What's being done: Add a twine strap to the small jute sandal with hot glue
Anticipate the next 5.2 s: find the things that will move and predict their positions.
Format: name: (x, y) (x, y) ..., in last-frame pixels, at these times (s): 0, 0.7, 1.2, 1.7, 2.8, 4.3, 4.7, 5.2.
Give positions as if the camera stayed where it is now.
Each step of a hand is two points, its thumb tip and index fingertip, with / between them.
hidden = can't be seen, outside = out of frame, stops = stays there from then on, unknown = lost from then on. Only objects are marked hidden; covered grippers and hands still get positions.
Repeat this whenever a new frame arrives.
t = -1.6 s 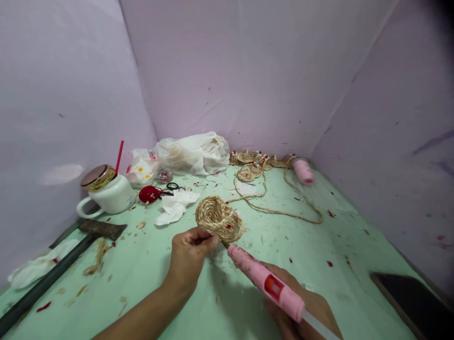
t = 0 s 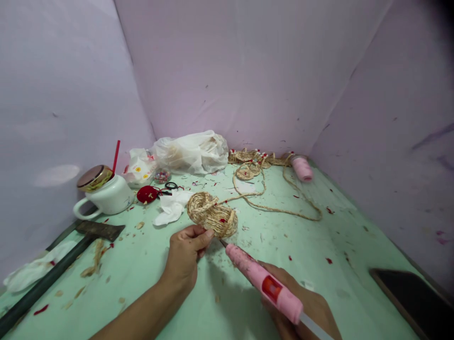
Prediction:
small jute sandal: (212, 215) (212, 215) (210, 214) (212, 216) (228, 283) (223, 280) (221, 278) (219, 284)
pink hot glue gun: (265, 282) (263, 285) (272, 279) (280, 274) (294, 237) stops
left hand: (216, 230)/(206, 238) (218, 234)/(208, 239) (211, 226)/(203, 233) (212, 228)/(206, 237) (203, 267)/(204, 247) (208, 291)/(214, 276) (204, 302)/(214, 273) (208, 306)/(213, 279)
right hand: (267, 297)/(249, 264) (270, 301)/(252, 269) (273, 300)/(256, 261) (271, 289)/(260, 265) (282, 286)/(274, 239) (234, 271)/(212, 241) (243, 292)/(215, 243) (235, 306)/(211, 250)

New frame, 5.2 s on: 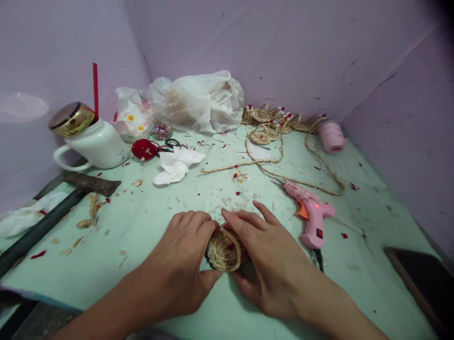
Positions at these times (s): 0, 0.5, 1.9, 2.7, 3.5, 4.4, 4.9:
left hand: (213, 266)/(219, 243) (214, 263)/(223, 242) (224, 263)/(221, 251) (223, 276)/(223, 250) (227, 274)/(227, 254) (224, 272)/(227, 252) (222, 268)/(225, 245)
right hand: (242, 270)/(220, 215) (245, 272)/(218, 222) (251, 266)/(231, 217) (251, 270)/(233, 220) (246, 273)/(225, 228) (244, 270)/(223, 225) (247, 271)/(228, 221)

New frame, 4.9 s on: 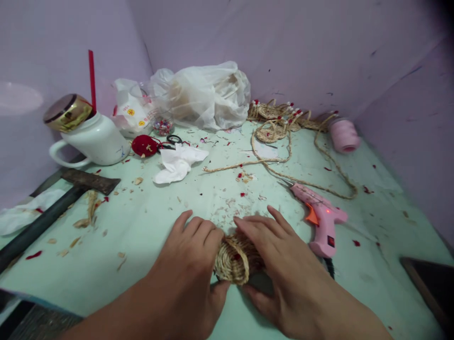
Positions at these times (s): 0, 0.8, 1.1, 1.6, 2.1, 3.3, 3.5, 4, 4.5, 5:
small jute sandal: (236, 259) (233, 258) (233, 260) (248, 257) (266, 253) (264, 250) (264, 248) (267, 248) (256, 238) (258, 236)
left hand: (225, 276)/(229, 250) (221, 246)/(224, 245) (229, 265)/(222, 246) (209, 269)/(225, 233) (252, 271)/(247, 248) (245, 259)/(245, 242) (247, 259)/(245, 245) (250, 259)/(244, 246) (239, 209)/(233, 206) (240, 217)/(239, 219)
right hand: (252, 279)/(232, 226) (234, 252)/(220, 222) (238, 254)/(220, 220) (305, 247)/(292, 225) (283, 272)/(270, 218) (286, 269)/(271, 220) (286, 270)/(272, 221) (287, 272)/(271, 220) (275, 244)/(272, 200) (278, 219)/(268, 200)

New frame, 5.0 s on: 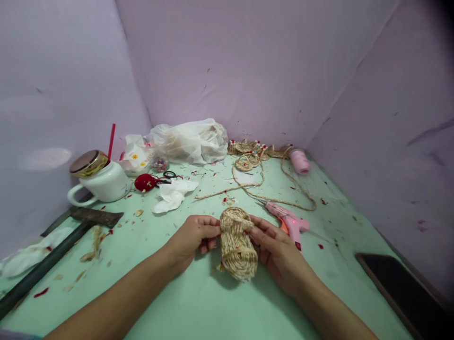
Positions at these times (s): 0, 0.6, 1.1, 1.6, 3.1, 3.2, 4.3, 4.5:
small jute sandal: (238, 245) (246, 249) (241, 249) (243, 249) (232, 243) (231, 243) (245, 231) (239, 238)
left hand: (225, 232)/(225, 235) (226, 239)/(227, 243) (223, 248)/(223, 260) (223, 247)/(223, 260) (224, 226)/(225, 245) (222, 222)/(226, 241) (219, 218)/(222, 229) (227, 231)/(226, 234)
right hand: (248, 229)/(244, 217) (239, 245)/(241, 228) (236, 254)/(236, 235) (236, 248)/(239, 233) (274, 237)/(269, 235) (275, 237)/(269, 236) (257, 238)/(262, 239) (250, 247)/(251, 245)

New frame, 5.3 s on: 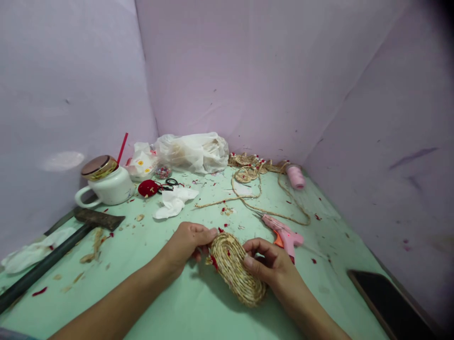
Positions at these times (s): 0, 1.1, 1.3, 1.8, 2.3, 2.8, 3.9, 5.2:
small jute sandal: (237, 269) (239, 292) (238, 290) (242, 295) (239, 295) (242, 293) (240, 286) (260, 238)
left hand: (220, 228)/(216, 244) (238, 245)/(227, 263) (239, 245)/(230, 257) (244, 252)/(232, 263) (241, 258)/(233, 263) (240, 257)/(233, 257) (201, 218)/(190, 228) (217, 235)/(216, 234)
right hand: (240, 259)/(242, 254) (240, 249)/(241, 262) (241, 244)/(240, 257) (238, 250)/(245, 268) (242, 246)/(240, 262) (232, 261)/(237, 259) (233, 269)/(236, 252) (257, 238)/(253, 234)

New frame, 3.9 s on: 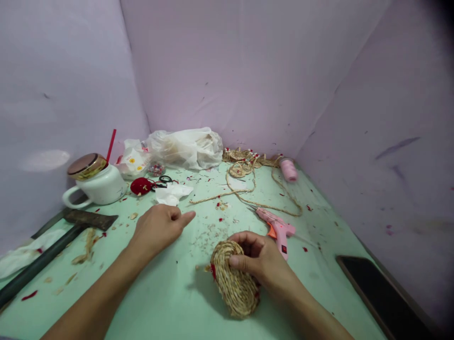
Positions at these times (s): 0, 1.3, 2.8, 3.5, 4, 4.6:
small jute sandal: (234, 278) (254, 230) (264, 221) (263, 224) (270, 221) (258, 232)
black-handled scissors: (163, 181) (163, 181) (163, 156) (168, 128) (229, 233) (225, 247)
left hand: (194, 214)/(184, 224) (211, 229)/(211, 229) (162, 161)/(170, 164) (161, 143)/(163, 145) (223, 247)/(220, 261) (228, 274)/(219, 288)
right hand: (227, 262)/(230, 245) (250, 231)/(246, 227) (265, 219)/(259, 214) (265, 221)/(257, 216) (275, 219)/(267, 212) (263, 230)/(249, 221)

